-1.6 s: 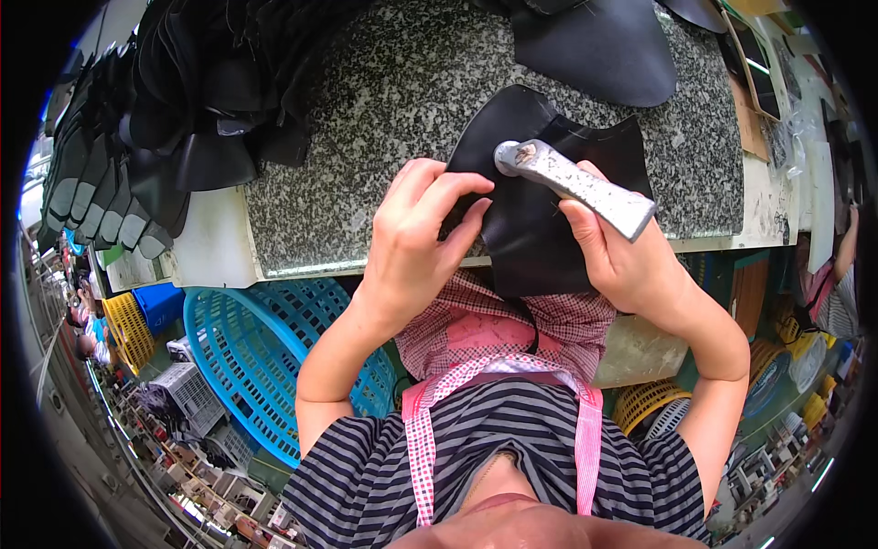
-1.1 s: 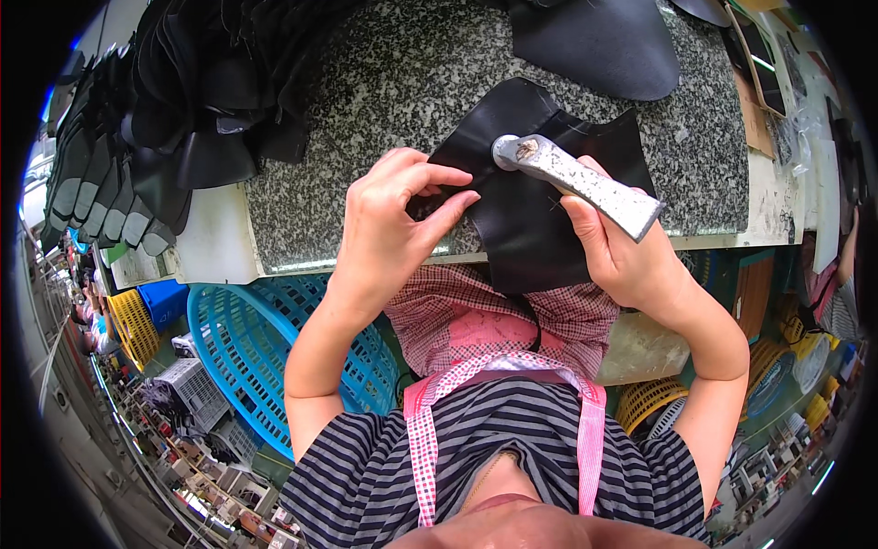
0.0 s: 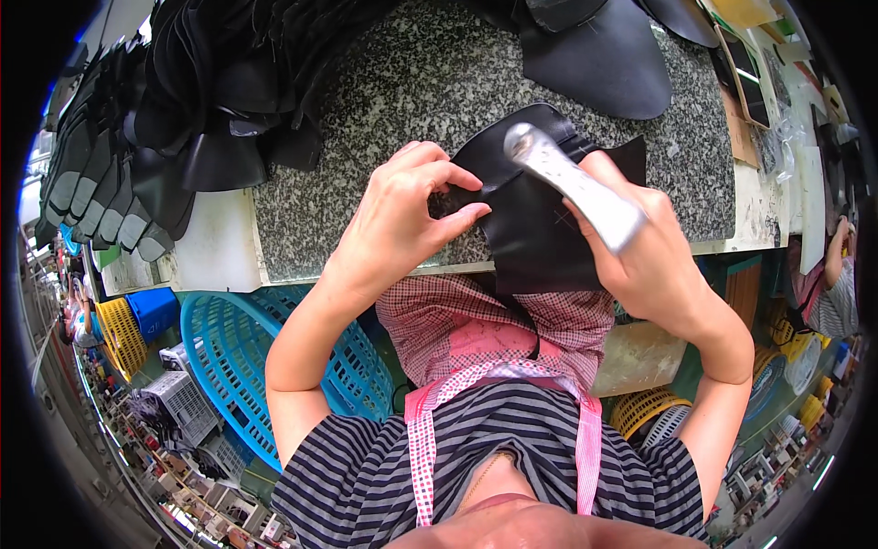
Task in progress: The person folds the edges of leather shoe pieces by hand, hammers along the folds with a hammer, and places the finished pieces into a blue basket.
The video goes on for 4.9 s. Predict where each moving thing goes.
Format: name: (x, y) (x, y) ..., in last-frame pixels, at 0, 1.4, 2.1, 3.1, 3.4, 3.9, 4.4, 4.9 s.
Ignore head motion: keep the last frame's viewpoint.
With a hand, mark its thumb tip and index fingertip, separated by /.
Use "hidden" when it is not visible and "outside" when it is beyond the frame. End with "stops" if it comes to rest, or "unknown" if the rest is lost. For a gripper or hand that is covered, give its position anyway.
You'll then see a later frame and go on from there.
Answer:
metal hammer with wooden handle: (569, 181) (571, 236) (597, 244) (592, 221) (595, 224) (565, 243) (567, 234) (705, 164)
black leather shoe piece with cross mark: (538, 209) (557, 195) (576, 202) (575, 214) (572, 214) (582, 200) (585, 200) (582, 215)
left hand: (476, 209)/(472, 182) (480, 174)/(492, 158) (495, 224)/(495, 210) (506, 241)/(495, 199) (507, 238)/(494, 194) (508, 237)/(497, 184) (511, 239)/(499, 185) (523, 231)/(501, 171)
right hand: (576, 203)/(578, 191) (571, 248)/(581, 247) (596, 260)/(604, 260) (596, 240)/(598, 233) (594, 241)/(596, 226) (573, 273)/(574, 236) (577, 267)/(576, 249) (693, 182)/(695, 162)

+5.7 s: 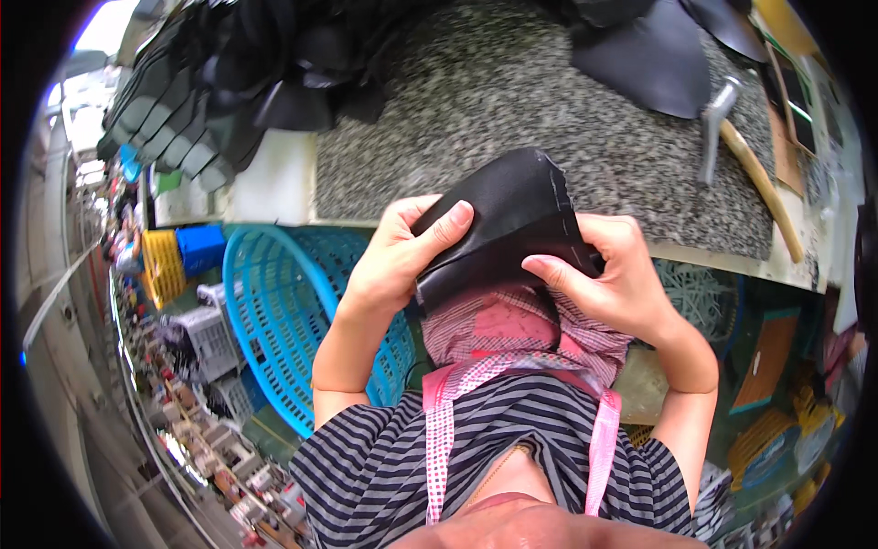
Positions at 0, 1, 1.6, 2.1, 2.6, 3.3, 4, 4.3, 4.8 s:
black leather shoe piece with cross mark: (505, 231) (466, 335) (460, 336) (458, 337) (456, 336) (451, 317) (281, 333) (294, 318) hidden
left hand: (466, 207)/(482, 213) (457, 318)/(454, 300) (431, 301)/(447, 308) (413, 315)/(435, 307) (452, 304)/(452, 286) (416, 302)/(400, 258) (251, 356)/(257, 343) (225, 352)/(234, 343) outside
right hand: (529, 273)/(530, 244) (484, 294)/(479, 291) (477, 298)/(476, 294) (474, 299)/(471, 295) (483, 282)/(475, 291) (469, 285)/(460, 278) (497, 247)/(480, 256) (591, 280)/(585, 275) (758, 169)/(756, 160)

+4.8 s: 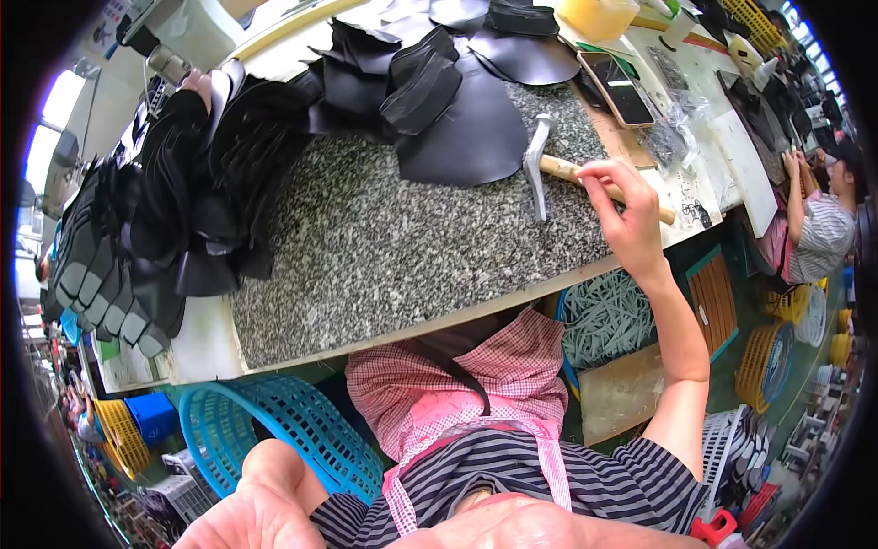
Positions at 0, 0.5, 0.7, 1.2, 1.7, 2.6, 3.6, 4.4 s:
metal hammer with wooden handle: (569, 172) (569, 172) (569, 172) (569, 172) (564, 175) (509, 256) (493, 233) (468, 279)
black leather shoe piece with cross mark: (466, 135) (466, 135) (463, 134) (432, 211) (452, 303) (450, 301) (448, 297) (432, 303)
small stack of black leather pieces: (421, 91) (423, 91) (415, 69) (419, 64) (417, 72) hidden hidden hidden
left hand: outside (387, 213)/(380, 173) (434, 119)/(425, 82) (376, 182)/(385, 153) (420, 279)/(429, 262) (425, 274)/(422, 251) (413, 289)/(404, 260) (401, 300)/(394, 281)
right hand: (586, 176)/(581, 170) (430, 42)/(436, 25) (423, 49)/(429, 45) (435, 46)/(445, 27) (567, 193)/(579, 162) (522, 281)/(518, 266) (503, 272)/(501, 264) (486, 298)/(481, 278)

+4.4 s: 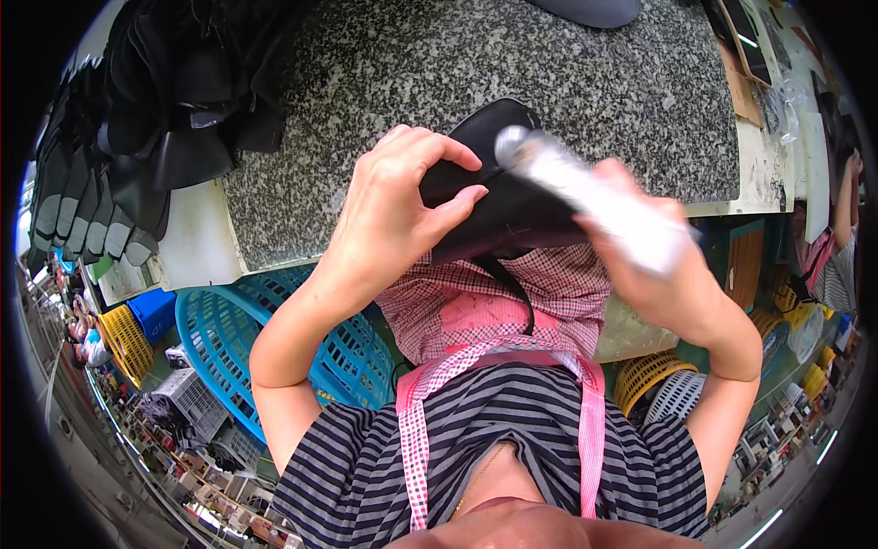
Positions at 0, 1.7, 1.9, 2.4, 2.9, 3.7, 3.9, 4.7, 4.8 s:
metal hammer with wooden handle: (587, 192) (591, 125) (583, 156) (574, 145) (571, 150) (557, 155) (594, 152) (596, 154) (596, 159)
black leather shoe piece with cross mark: (501, 199) (558, 168) (557, 175) (544, 171) (537, 169) (533, 168) (533, 168) (584, 162) (585, 161)
left hand: (468, 192)/(462, 166) (485, 163)/(478, 141) (485, 164)/(480, 141) (458, 164)/(463, 148) (458, 162)/(457, 137) (461, 158)/(455, 128) (463, 159)/(455, 128) (498, 173)/(488, 127) (500, 176)/(492, 124)
right hand: (593, 218)/(598, 193) (600, 165)/(603, 146) (593, 188)/(590, 162) (574, 175)/(567, 156) (571, 177)/(571, 150) (581, 191)/(567, 142) (587, 191)/(586, 150) (593, 182)/(584, 159) (594, 183)/(586, 161)

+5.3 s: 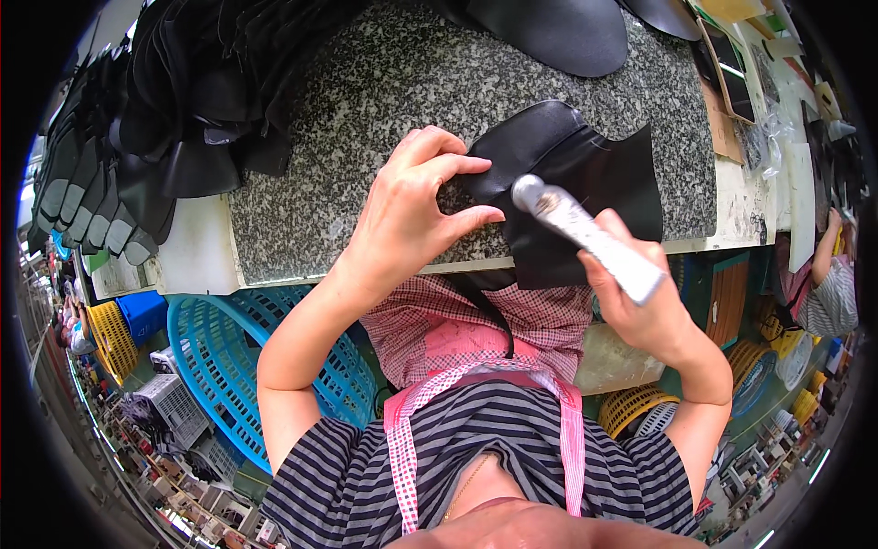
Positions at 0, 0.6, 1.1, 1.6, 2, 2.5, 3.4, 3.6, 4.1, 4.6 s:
metal hammer with wooden handle: (583, 233) (571, 237) (591, 241) (585, 247) (585, 251) (606, 248) (599, 262) (604, 260) (610, 248) (591, 241)
black leather shoe piece with cross mark: (569, 192) (565, 196) (575, 199) (574, 199) (575, 207) (587, 203) (590, 198) (586, 200) (589, 205) (597, 203)
left hand: (489, 213)/(482, 161) (486, 181)/(493, 166) (486, 214)/(498, 203) (486, 199)/(503, 180) (515, 196)/(515, 176) (527, 184)/(514, 180) (518, 208)/(519, 194) (511, 204)/(517, 188) (514, 204)/(520, 173) (519, 209)/(522, 167)
right hand: (584, 264)/(581, 233) (570, 258)/(570, 235) (587, 266)/(579, 248) (578, 275)/(570, 234) (582, 268)/(593, 260) (599, 266)/(599, 248) (604, 282)/(615, 258) (600, 283)/(616, 260) (610, 265)/(616, 256) (607, 249)/(599, 232)

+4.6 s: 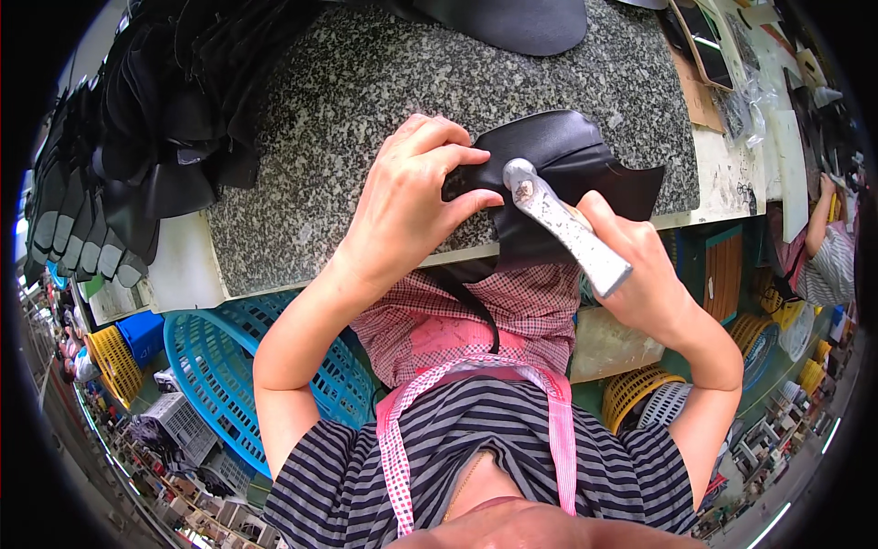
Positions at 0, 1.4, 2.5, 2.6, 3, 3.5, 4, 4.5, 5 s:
metal hammer with wooden handle: (562, 225) (579, 249) (564, 214) (565, 214) (566, 214) (590, 207) (589, 219) (630, 138) (659, 98)
left hand: (484, 199)/(483, 156) (489, 191)/(501, 155) (484, 194)/(498, 150) (487, 196)/(499, 150) (491, 209)/(495, 152) (495, 211)/(495, 153) (492, 211)/(497, 147) (493, 212)/(492, 150) (496, 210)/(495, 132)
right hand: (580, 232)/(571, 215) (587, 273)/(595, 253) (574, 245)/(577, 214) (576, 245)/(579, 215) (573, 231)/(579, 222) (579, 235)/(584, 229) (579, 250)/(579, 221) (622, 167)/(621, 149) (647, 106)/(667, 95)

